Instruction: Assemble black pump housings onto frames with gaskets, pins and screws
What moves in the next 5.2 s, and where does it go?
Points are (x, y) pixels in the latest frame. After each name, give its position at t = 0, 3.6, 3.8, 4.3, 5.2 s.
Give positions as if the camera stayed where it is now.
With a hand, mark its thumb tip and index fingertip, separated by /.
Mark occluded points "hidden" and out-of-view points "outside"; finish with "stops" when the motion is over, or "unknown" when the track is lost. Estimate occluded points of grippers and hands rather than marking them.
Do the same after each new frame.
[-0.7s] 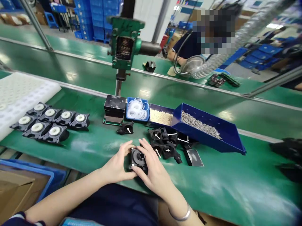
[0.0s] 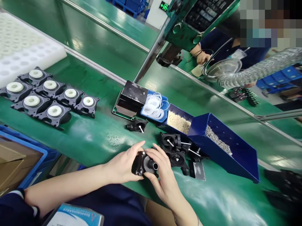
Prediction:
black pump housing with white pin: (169, 141) (169, 141) (169, 141) (169, 141) (176, 140)
left hand: (142, 179)/(145, 142) (183, 118)/(179, 115) (177, 117)/(175, 112) (183, 121)/(177, 118) (199, 148)/(189, 145)
right hand: (146, 173)/(148, 153) (226, 146)/(227, 146) (222, 145)/(225, 145) (230, 144)/(230, 145) (211, 137)/(184, 134)

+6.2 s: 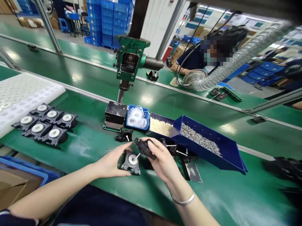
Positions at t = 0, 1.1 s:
black pump housing with white pin: (144, 148) (137, 163)
right hand: (149, 143)/(144, 141) (133, 166)/(129, 158)

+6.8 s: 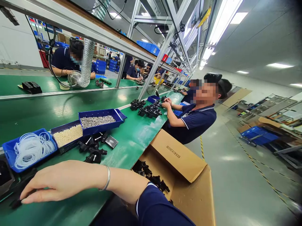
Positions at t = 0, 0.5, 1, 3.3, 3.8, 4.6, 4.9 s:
black pump housing with white pin: hidden outside outside hidden (72, 184) stops
black frame with white rotor: hidden outside outside hidden (75, 193) (75, 196) (75, 196)
right hand: (29, 208)/(26, 205) outside unknown

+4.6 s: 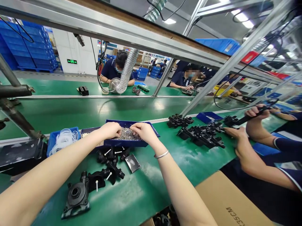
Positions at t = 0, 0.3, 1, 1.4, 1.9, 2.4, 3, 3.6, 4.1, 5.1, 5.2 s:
black pump housing with white pin: (77, 193) (77, 193) (77, 193) (77, 193) (79, 198) (81, 198) (82, 197) (80, 195) (80, 195) (84, 196) (83, 196)
black frame with white rotor: (75, 208) (75, 208) (75, 208) (75, 208) (75, 214) (78, 213) (80, 213) (78, 210) (78, 210) (82, 213) (82, 214)
left hand: (118, 137)/(118, 137) (122, 129)/(122, 132) (67, 183)/(68, 182) (68, 185)/(72, 187) (69, 191)/(76, 189) (65, 209)/(73, 191) outside/(73, 187) (113, 137)/(112, 138) (117, 129)/(118, 130) (67, 212)/(63, 219) (66, 216)/(64, 221)
right hand: (131, 127)/(130, 130) (132, 132)/(133, 130) (87, 204)/(86, 206) (88, 210)/(81, 212) (89, 212)/(81, 207) (91, 215)/(81, 212) (95, 210)/(87, 205) (124, 134)/(124, 135) (124, 126)/(125, 127) (87, 190)/(80, 185) (89, 191)/(81, 183)

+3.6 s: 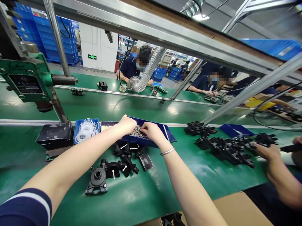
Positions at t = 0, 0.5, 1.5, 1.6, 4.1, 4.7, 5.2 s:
black pump housing with white pin: (98, 176) (98, 176) (102, 178) (101, 178) (196, 125) hidden hidden
left hand: (130, 132)/(130, 132) (136, 124)/(137, 126) (92, 187)/(88, 192) (91, 190)/(89, 193) unknown
right hand: (141, 130)/(141, 131) (146, 122)/(145, 123) (108, 173)/(102, 167) (109, 175)/(103, 166) (190, 123)/(196, 122) (186, 131)/(191, 127) (173, 137)/(171, 138)

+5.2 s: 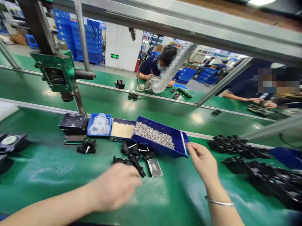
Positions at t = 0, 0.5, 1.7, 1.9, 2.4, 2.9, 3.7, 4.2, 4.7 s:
black pump housing with white pin: (87, 147) (96, 149) (80, 161) (82, 160) (77, 162) (77, 164) (76, 165) stops
left hand: (132, 190)/(141, 188) (89, 153)/(94, 144) (83, 97)/(82, 96) unknown
right hand: (192, 146)/(189, 147) (104, 166)/(104, 151) (82, 153)/(77, 155) (85, 152)/(80, 154) (79, 153)/(74, 156) (78, 155)/(73, 158) (77, 157)/(72, 160) stops

